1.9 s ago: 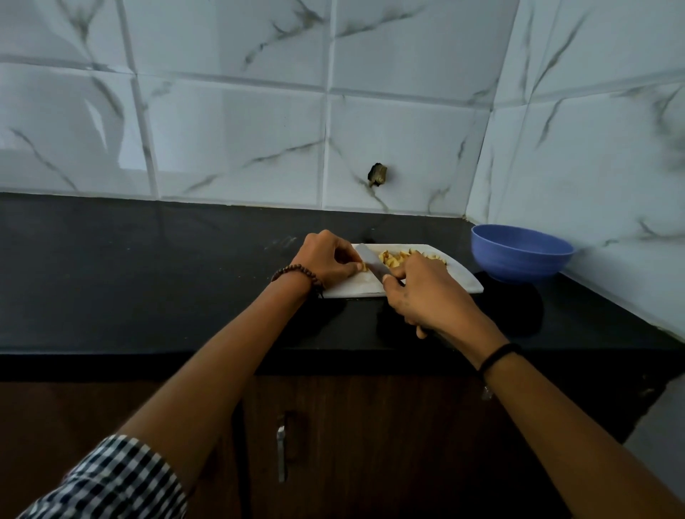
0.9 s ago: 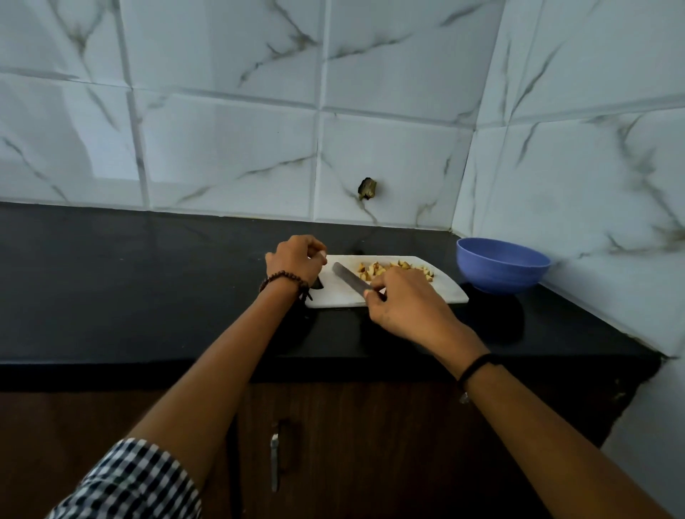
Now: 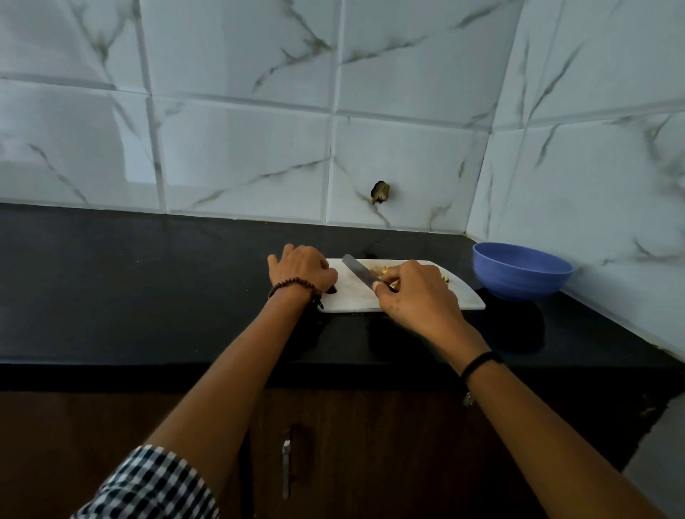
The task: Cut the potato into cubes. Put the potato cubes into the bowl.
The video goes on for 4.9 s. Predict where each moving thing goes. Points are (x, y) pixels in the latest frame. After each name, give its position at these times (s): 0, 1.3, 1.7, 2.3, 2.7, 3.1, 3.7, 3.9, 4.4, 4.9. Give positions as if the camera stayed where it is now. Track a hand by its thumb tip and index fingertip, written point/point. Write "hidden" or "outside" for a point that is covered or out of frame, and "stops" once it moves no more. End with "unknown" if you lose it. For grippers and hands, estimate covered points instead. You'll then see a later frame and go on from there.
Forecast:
black-handled kitchen knife: (371, 281) (388, 283) (371, 293) (383, 302) stops
handful of potato cubes: (390, 273) (390, 273) (390, 273) (390, 273) (390, 273) (390, 273) (456, 269) (455, 265) (462, 249) (524, 215)
left hand: (325, 271)/(327, 275) (328, 260)/(337, 256) (332, 262)/(339, 258) (335, 265)/(344, 261) (334, 265)/(342, 260) (348, 267)/(356, 263) (409, 294)/(390, 268) (403, 290)/(399, 266) (405, 275)/(410, 265) (426, 240)/(427, 237)
right hand: (378, 280)/(378, 282) (393, 286)/(399, 283) (369, 298)/(375, 285) (356, 268)/(360, 267) (354, 268)/(350, 267) (409, 261)/(399, 262) (419, 296)/(434, 275) (419, 293)/(426, 273) (419, 278)/(410, 270) (435, 246)/(434, 241)

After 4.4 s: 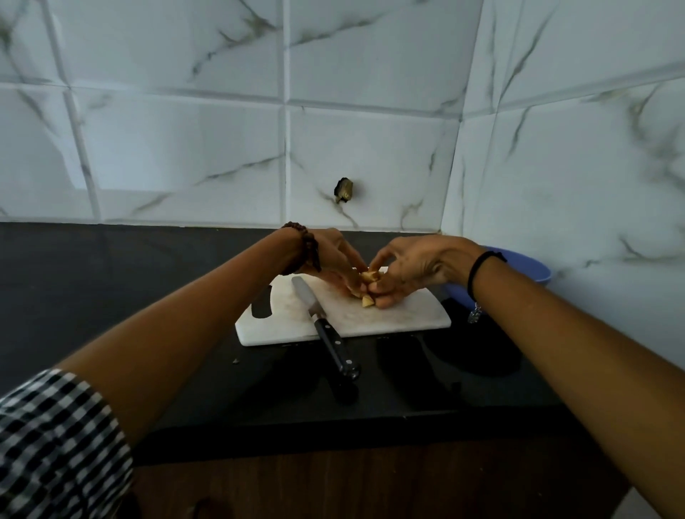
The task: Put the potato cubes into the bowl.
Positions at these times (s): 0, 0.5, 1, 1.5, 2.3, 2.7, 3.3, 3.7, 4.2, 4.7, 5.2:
handful of potato cubes: (369, 280) (442, 231) (568, 250) hidden hidden hidden hidden hidden hidden hidden hidden
handful of potato cubes: hidden (368, 294) (368, 294) (368, 294) (366, 292) (371, 293) (367, 269) (452, 248) (463, 249) hidden hidden
left hand: (359, 289)/(366, 276) (379, 247)/(383, 242) (483, 259)/(481, 253) (467, 253)/(479, 245) (379, 277)/(363, 267) (363, 307)/(357, 288) (360, 276)/(366, 265) (451, 253)/(455, 246) (457, 241)/(461, 237) (380, 246)/(386, 250) (361, 269)/(359, 272)
right hand: (374, 293)/(365, 282) (391, 253)/(388, 248) (498, 257)/(497, 257) (481, 236)/(482, 238) (407, 279)/(408, 281) (383, 297)/(376, 296) (380, 276)/(372, 275) (467, 255)/(458, 250) (463, 240)/(475, 240) (378, 286)/(370, 277) (384, 282)/(378, 279)

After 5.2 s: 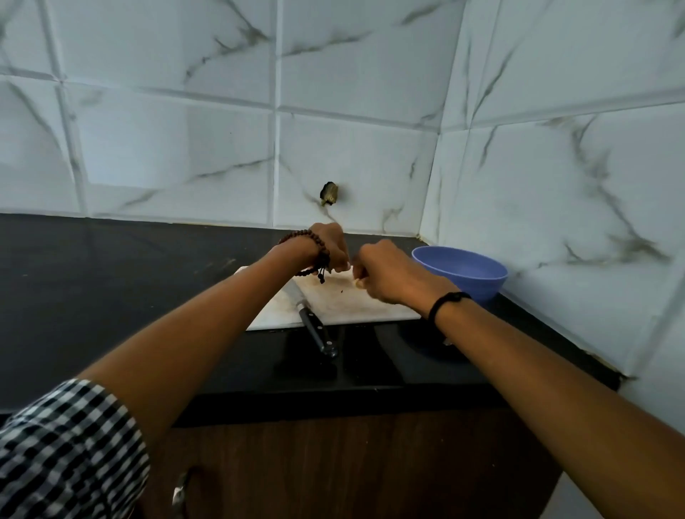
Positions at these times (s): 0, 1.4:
black-handled kitchen knife: (307, 314) (325, 299)
left hand: (343, 264)/(341, 267) (289, 269)/(285, 273)
right hand: (364, 276)/(358, 273) (327, 298)/(339, 293)

